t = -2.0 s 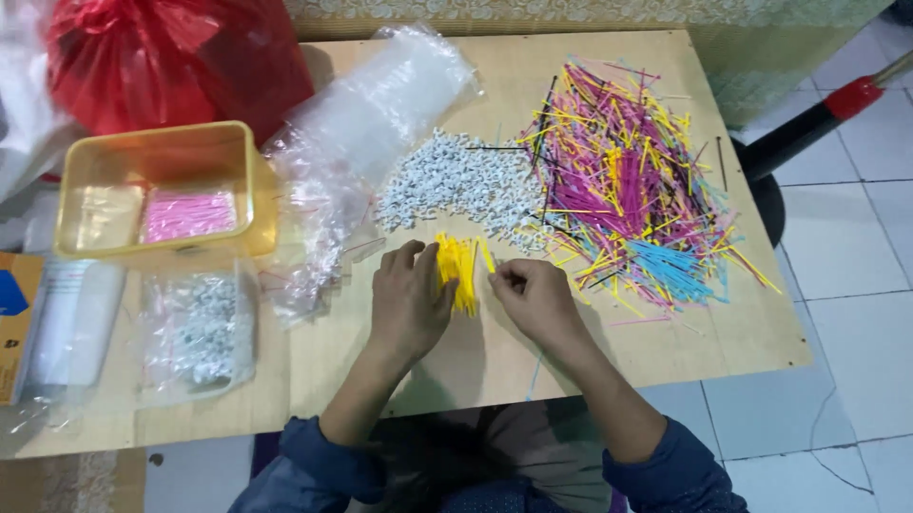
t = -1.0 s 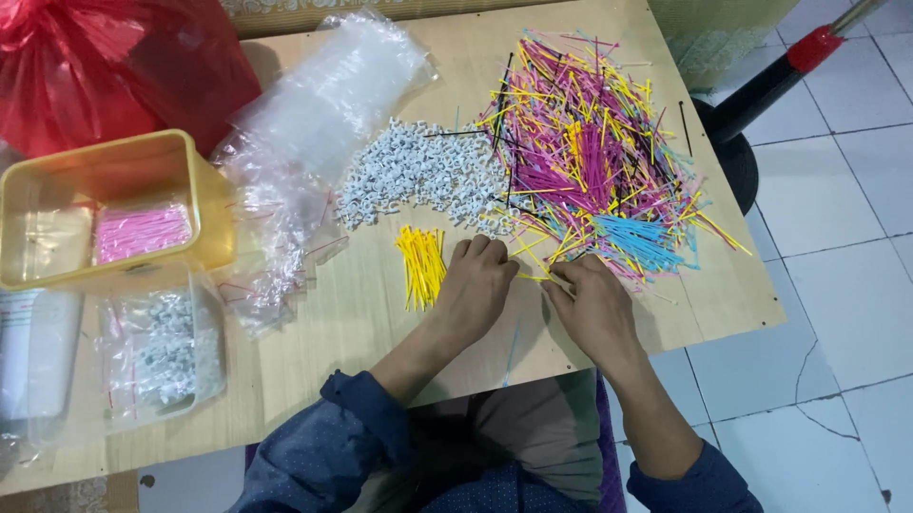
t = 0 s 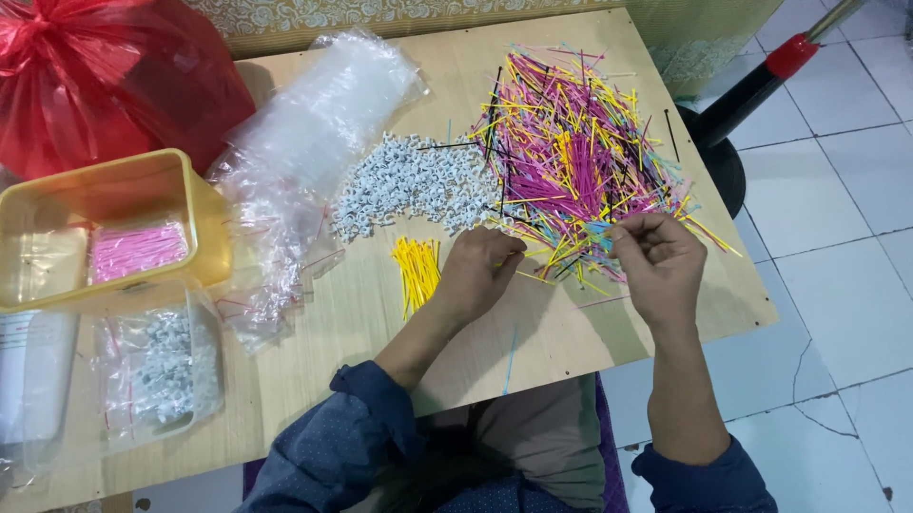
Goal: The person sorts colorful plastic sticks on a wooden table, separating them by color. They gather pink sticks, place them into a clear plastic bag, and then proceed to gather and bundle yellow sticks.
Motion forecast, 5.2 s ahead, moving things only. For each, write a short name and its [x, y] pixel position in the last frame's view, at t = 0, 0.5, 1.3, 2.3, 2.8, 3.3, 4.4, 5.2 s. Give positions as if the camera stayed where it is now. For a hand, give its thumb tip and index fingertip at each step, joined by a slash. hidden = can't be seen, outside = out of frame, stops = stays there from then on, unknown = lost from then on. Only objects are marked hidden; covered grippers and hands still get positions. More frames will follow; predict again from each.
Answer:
left hand: [518, 257]/[524, 253] [522, 258]/[529, 246] [447, 263]/[440, 237] [485, 270]/[484, 261] [497, 275]/[501, 253] [487, 285]/[488, 263] [485, 282]/[491, 285] [407, 300]/[398, 273]
right hand: [614, 230]/[619, 223] [531, 249]/[533, 217] [476, 273]/[476, 276] [535, 272]/[532, 259] [572, 266]/[567, 259] [576, 265]/[565, 247] [486, 276]/[491, 271] [458, 280]/[463, 267]

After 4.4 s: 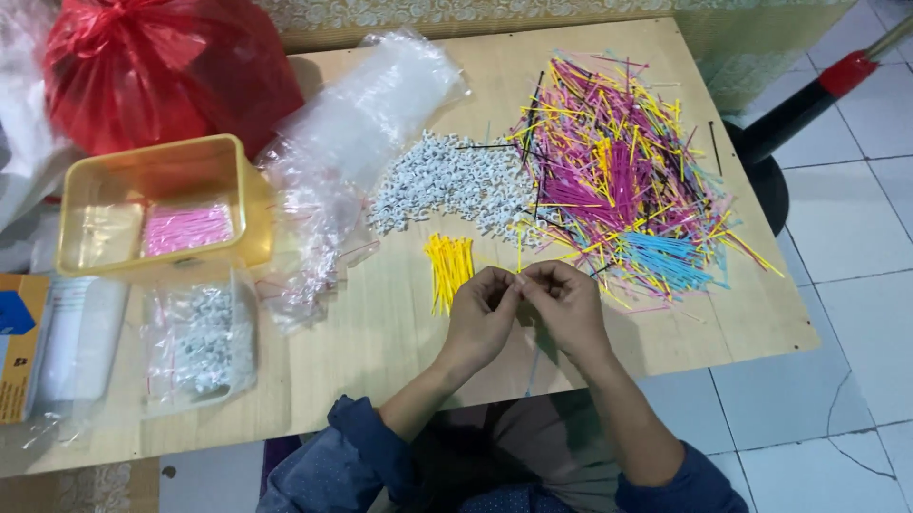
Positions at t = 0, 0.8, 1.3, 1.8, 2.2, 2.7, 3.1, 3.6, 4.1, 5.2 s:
small clear plastic bag: hidden hidden hidden hidden [380, 101] [393, 97] [415, 169] [426, 172] [422, 172] [415, 174]
left hand: [517, 285]/[523, 289] [439, 298]/[431, 270] [441, 295]/[429, 266] [372, 173]/[359, 155] [351, 140]/[336, 135] [360, 107]/[376, 106] [403, 184]/[360, 140] [430, 207]/[425, 184] [421, 195]/[425, 190] [434, 224]/[426, 209]
right hand: [518, 279]/[524, 274] [490, 281]/[495, 269] [472, 286]/[470, 265] [427, 189]/[425, 177] [408, 128]/[406, 116] [416, 112]/[410, 127] [441, 163]/[444, 165] [442, 164]/[450, 156] [442, 165]/[448, 142] [420, 196]/[427, 204]

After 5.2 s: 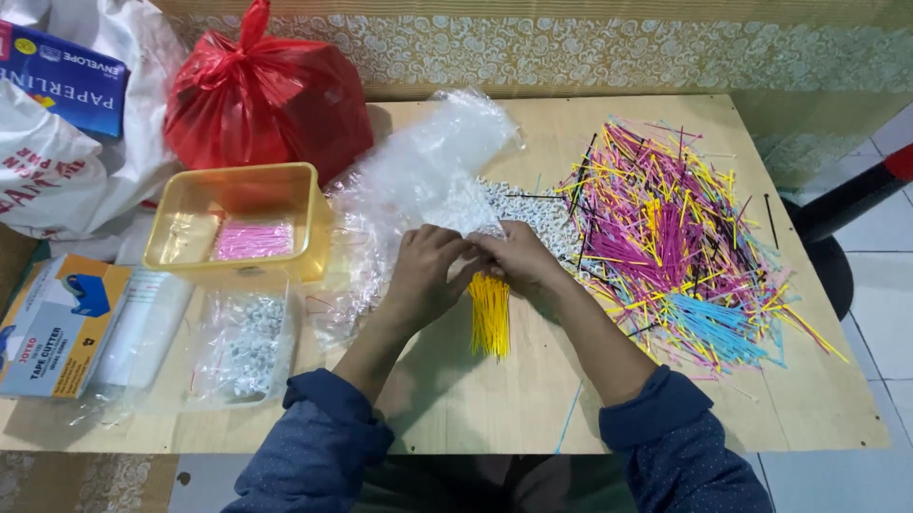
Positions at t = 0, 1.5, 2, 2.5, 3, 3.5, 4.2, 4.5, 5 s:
bundle of yellow plastic sticks: [489, 313] [486, 307] [487, 301] [493, 312] [491, 302] [485, 301] stops
small clear plastic bag: [465, 217] [451, 236] stops
left hand: [477, 266]/[472, 251] [451, 256]/[453, 254] [455, 258]/[459, 256] [458, 266]/[464, 263] [453, 263]/[460, 259] [453, 258]/[458, 256] [468, 265]/[474, 261] [453, 252]/[461, 245] [453, 250]/[464, 243]
right hand: [467, 238]/[473, 246] [458, 319]/[502, 311] [492, 321]/[500, 320] [492, 312]/[495, 311] [495, 289]/[494, 285] [493, 298]/[492, 294] [484, 278]/[478, 271] [469, 324]/[510, 292] [492, 331]/[498, 330]

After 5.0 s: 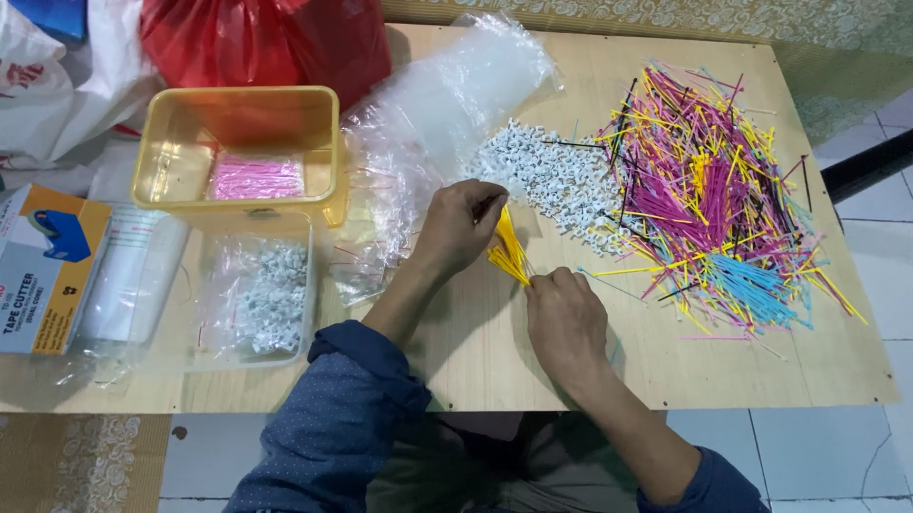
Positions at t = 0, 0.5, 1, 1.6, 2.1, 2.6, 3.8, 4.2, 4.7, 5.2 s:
bundle of yellow plastic sticks: [509, 251] [512, 250] [516, 245] [510, 243] [513, 248] [514, 250] [509, 244] [503, 210] [501, 211] [517, 175]
small clear plastic bag: [492, 182] [493, 184] [495, 184] [491, 182] [495, 186] [491, 186] [494, 185] [493, 187] [493, 197] [522, 146]
left hand: [497, 199]/[507, 192] [499, 202]/[508, 195] [500, 205]/[510, 197] [494, 204]/[504, 200] [502, 212]/[508, 209] [501, 212]/[507, 209] [502, 214]/[507, 209] [508, 226]/[513, 219] [505, 249]/[503, 232] [496, 152]/[485, 148]
right hand: [531, 288]/[533, 287] [544, 304]/[546, 305] [556, 275]/[558, 277] [574, 251]/[574, 254] [539, 256]/[539, 260] [545, 325]/[546, 307] [522, 235]/[536, 220] [532, 251]/[523, 238] [538, 228]/[531, 207] [576, 148]/[558, 137]

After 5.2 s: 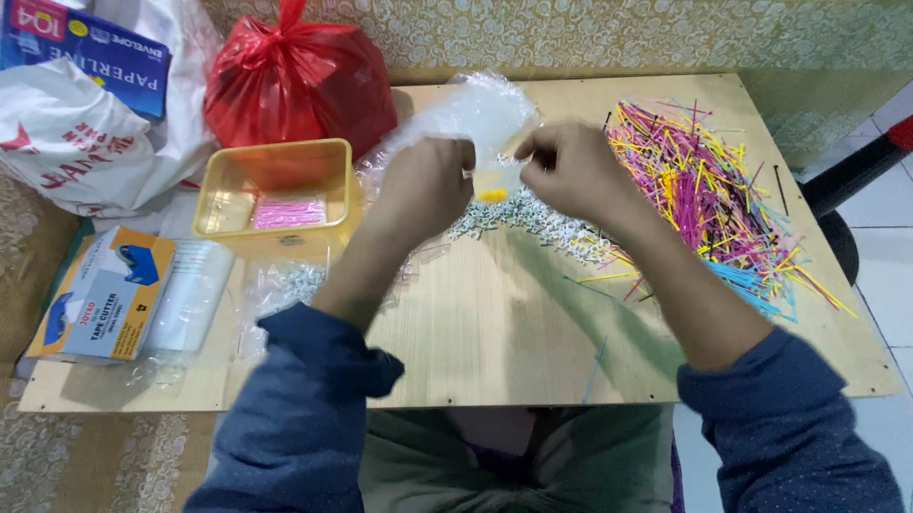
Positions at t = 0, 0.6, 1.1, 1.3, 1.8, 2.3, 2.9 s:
bundle of yellow plastic sticks: [492, 195] [501, 240] [513, 268] [507, 266] [509, 258] [514, 260] [518, 258]
small clear plastic bag: [494, 171] [523, 178] [555, 317] stops
left hand: [472, 177]/[464, 175] [474, 86]/[493, 99] [477, 281]/[474, 271] [491, 277]/[470, 262] [494, 270]/[490, 242] [509, 273]/[515, 246] [509, 279]/[511, 259]
right hand: [533, 168]/[519, 161] [604, 95]/[583, 102] [582, 295]/[579, 291] [520, 289]/[522, 270] [520, 272]/[528, 264] [524, 259]/[532, 261] [535, 252]/[537, 249]

